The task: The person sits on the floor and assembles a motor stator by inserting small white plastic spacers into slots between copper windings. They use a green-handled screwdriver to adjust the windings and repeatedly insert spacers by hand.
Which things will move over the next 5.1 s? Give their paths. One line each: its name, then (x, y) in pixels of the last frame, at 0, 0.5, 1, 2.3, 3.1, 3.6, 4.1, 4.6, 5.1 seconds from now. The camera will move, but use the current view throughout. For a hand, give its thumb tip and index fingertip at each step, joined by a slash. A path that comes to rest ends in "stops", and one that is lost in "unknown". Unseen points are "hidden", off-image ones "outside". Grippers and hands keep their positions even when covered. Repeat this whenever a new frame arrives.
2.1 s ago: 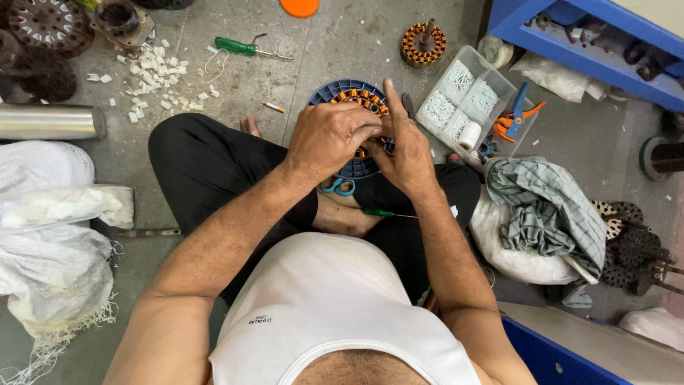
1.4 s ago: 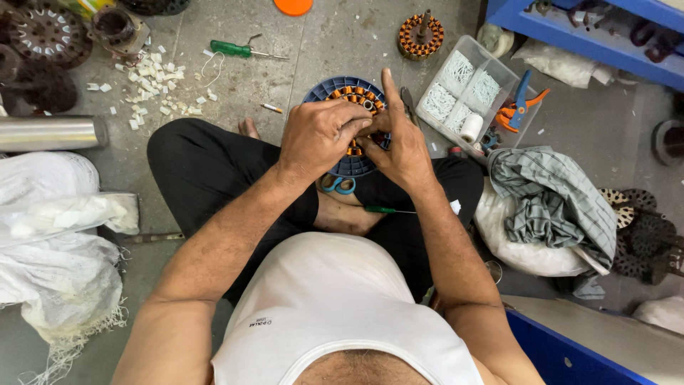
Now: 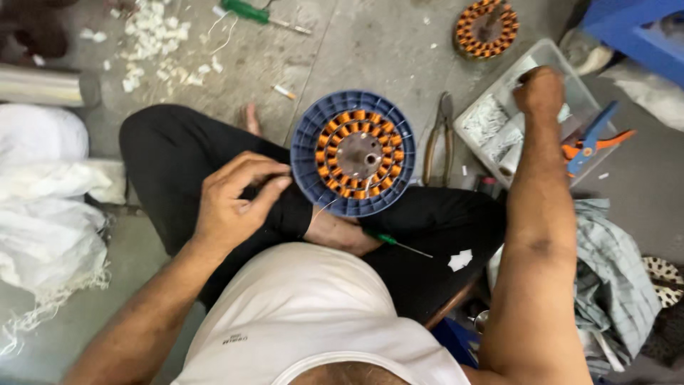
copper-wound motor stator: (359, 154) (357, 147) (354, 149) (345, 156) (345, 158) (347, 154) (349, 155) (352, 158) (354, 156)
small white plastic spacer: hidden hidden (515, 140) (383, 199) (380, 194) (358, 210) (351, 219) hidden hidden
left hand: (285, 181)/(284, 168) (344, 197)/(346, 180) (345, 194)/(347, 182) (364, 203)/(365, 195) (360, 203)/(363, 191) (356, 203)/(356, 185) (356, 207)/(361, 170) (356, 211)/(355, 193) (361, 197)/(361, 190)
right hand: (517, 91)/(517, 79) (530, 80)/(538, 80) (509, 145)/(519, 144) (385, 201)/(400, 179) (377, 200)/(391, 179) (366, 196)/(382, 169) (361, 199)/(406, 163) (360, 198)/(405, 153) (350, 198)/(396, 149)

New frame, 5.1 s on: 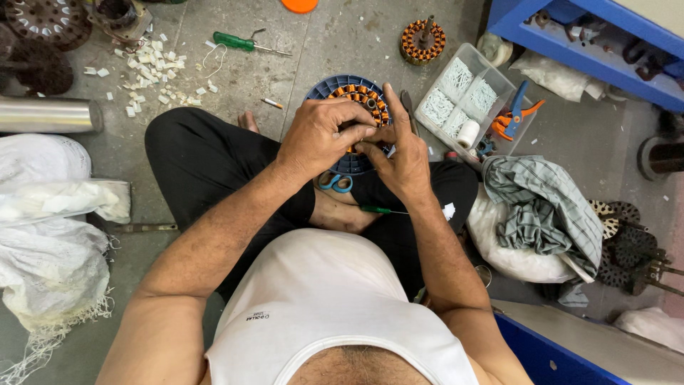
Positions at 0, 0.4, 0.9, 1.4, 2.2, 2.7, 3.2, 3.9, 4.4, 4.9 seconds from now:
copper-wound motor stator: (358, 111) (358, 111) (358, 115) (359, 116) (360, 120) (364, 118) (363, 114) outside outside (440, 2)
left hand: (372, 129)/(371, 125) (370, 129)/(369, 125) (369, 125)/(367, 121) (360, 111)/(361, 107) (356, 97)/(355, 97) (315, 40)/(315, 40) (333, 78)/(331, 73) (336, 83)/(338, 86) stops
right hand: (359, 146)/(393, 86) (359, 143)/(401, 84) (358, 151)/(398, 90) (361, 146)/(406, 104) (354, 158)/(361, 138) (380, 133)/(394, 108) (367, 123)/(377, 101) outside outside outside

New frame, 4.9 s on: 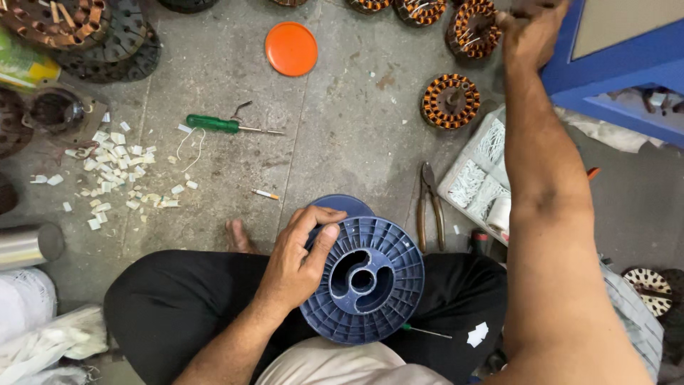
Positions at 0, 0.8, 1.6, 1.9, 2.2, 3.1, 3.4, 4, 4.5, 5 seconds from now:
copper-wound motor stator: (450, 102) (446, 105) (450, 212) outside (364, 355) (371, 302) (372, 309) (372, 315) (385, 309) (380, 287)
green-handled screwdriver: (419, 330) (419, 330) (419, 330) (419, 330) (419, 330) (419, 330) (419, 330) (419, 330) (415, 315) (410, 300)
left hand: (335, 228)/(338, 220) (328, 227)/(330, 220) (324, 230)/(321, 219) (312, 310)/(311, 286) (320, 310)/(313, 280) (332, 325)/(335, 309) (373, 333)/(368, 319) (401, 332)/(394, 326) (372, 297)/(379, 278) (387, 283)/(381, 260)
right hand: (501, 18)/(535, 5) (442, 101)/(463, 94) (490, 176)/(529, 139) (416, 325)/(450, 314) (381, 312)/(405, 303) (373, 298)/(389, 290) (392, 311)/(407, 313) (427, 318)/(435, 319) (400, 298)/(397, 294) (416, 317)/(422, 302)

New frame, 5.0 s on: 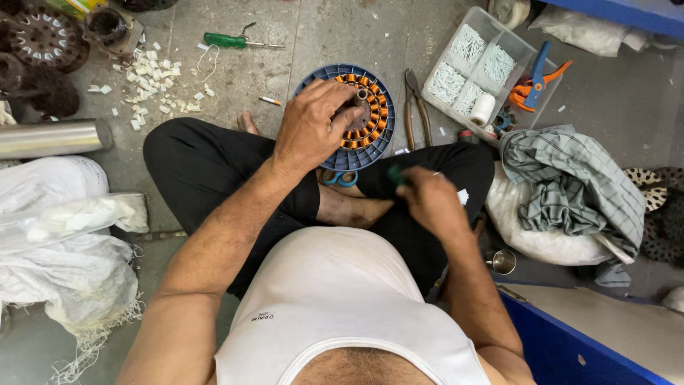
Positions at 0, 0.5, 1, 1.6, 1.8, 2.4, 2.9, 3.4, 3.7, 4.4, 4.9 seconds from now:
green-handled screwdriver: (398, 175) (426, 125) (409, 126) (397, 130) (384, 132) (376, 129) (369, 126) (385, 132) (380, 130) (363, 128) (363, 128)
left hand: (361, 110)/(355, 92) (348, 124)/(344, 115) (364, 130)/(361, 119) (361, 128)/(358, 122) (359, 127)/(358, 121) (356, 126)/(356, 119) (358, 125)/(359, 115) (362, 126)/(363, 117) (361, 125)/(361, 115) (356, 121)/(356, 112) (354, 118)/(357, 109)
right hand: (403, 187)/(408, 175) (407, 128)/(431, 109) (389, 130)/(412, 111) (385, 132)/(400, 113) (376, 136)/(390, 119) (368, 138)/(378, 118) (367, 133)/(373, 113) (372, 134)/(392, 118) (369, 131)/(387, 116) (359, 135)/(369, 115) (360, 137)/(367, 117)

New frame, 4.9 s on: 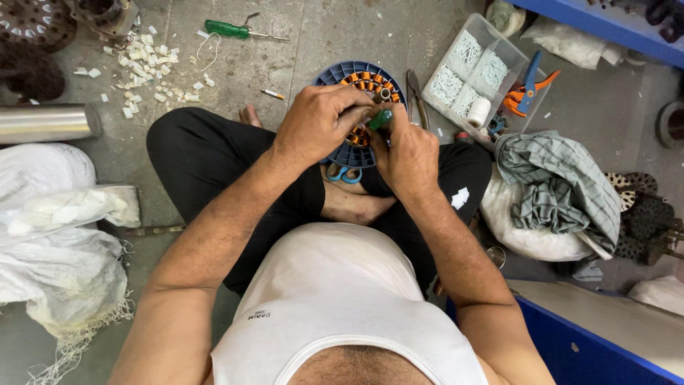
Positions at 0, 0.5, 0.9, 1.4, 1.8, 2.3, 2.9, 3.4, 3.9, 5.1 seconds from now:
green-handled screwdriver: (377, 121) (413, 125) (406, 129) (389, 129) (385, 128) (400, 119) (395, 130) (388, 126) (420, 124) (380, 225)
left hand: (369, 111)/(372, 102) (373, 138)/(373, 117) (376, 131)/(375, 118) (376, 124)/(373, 113) (374, 122)/(370, 113) (382, 120)/(379, 111) (382, 118)/(381, 109) (380, 117)/(379, 106) (385, 118)/(384, 110) (274, 85)/(274, 85)
right hand: (372, 131)/(381, 110) (399, 130)/(418, 106) (392, 133)/(408, 113) (377, 133)/(391, 119) (376, 136)/(386, 120) (390, 126)/(405, 110) (383, 134)/(398, 120) (375, 134)/(386, 120) (398, 128)/(418, 110) (405, 246)/(408, 221)

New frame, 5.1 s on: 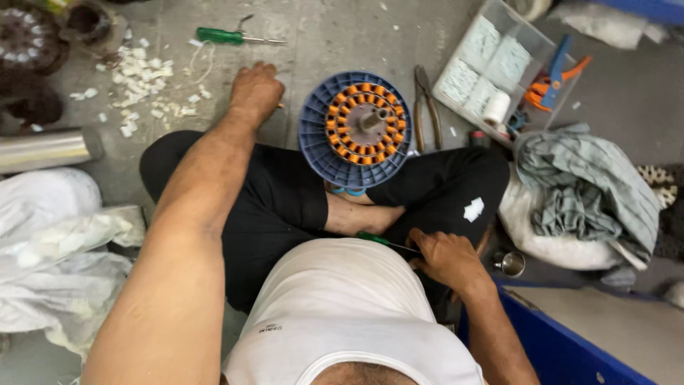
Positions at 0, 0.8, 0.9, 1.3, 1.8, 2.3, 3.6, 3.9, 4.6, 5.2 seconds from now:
cigarette: (280, 105) (365, 239) (412, 297) outside outside outside hidden hidden hidden (289, 88)
left hand: (272, 93)/(272, 92) (369, 272)/(368, 272) (410, 340)/(438, 361) outside outside outside (302, 366)/(281, 383) (276, 320)/(252, 330) (298, 77)/(295, 81) (284, 77)/(283, 75)
right hand: (413, 265)/(416, 237) (439, 250)/(455, 240) (438, 255)/(457, 244) (438, 257)/(455, 245) (438, 262)/(451, 249) (444, 255)/(452, 243) (434, 256)/(442, 250) (435, 258)/(445, 254) (439, 264)/(447, 257) (529, 79)/(535, 69)

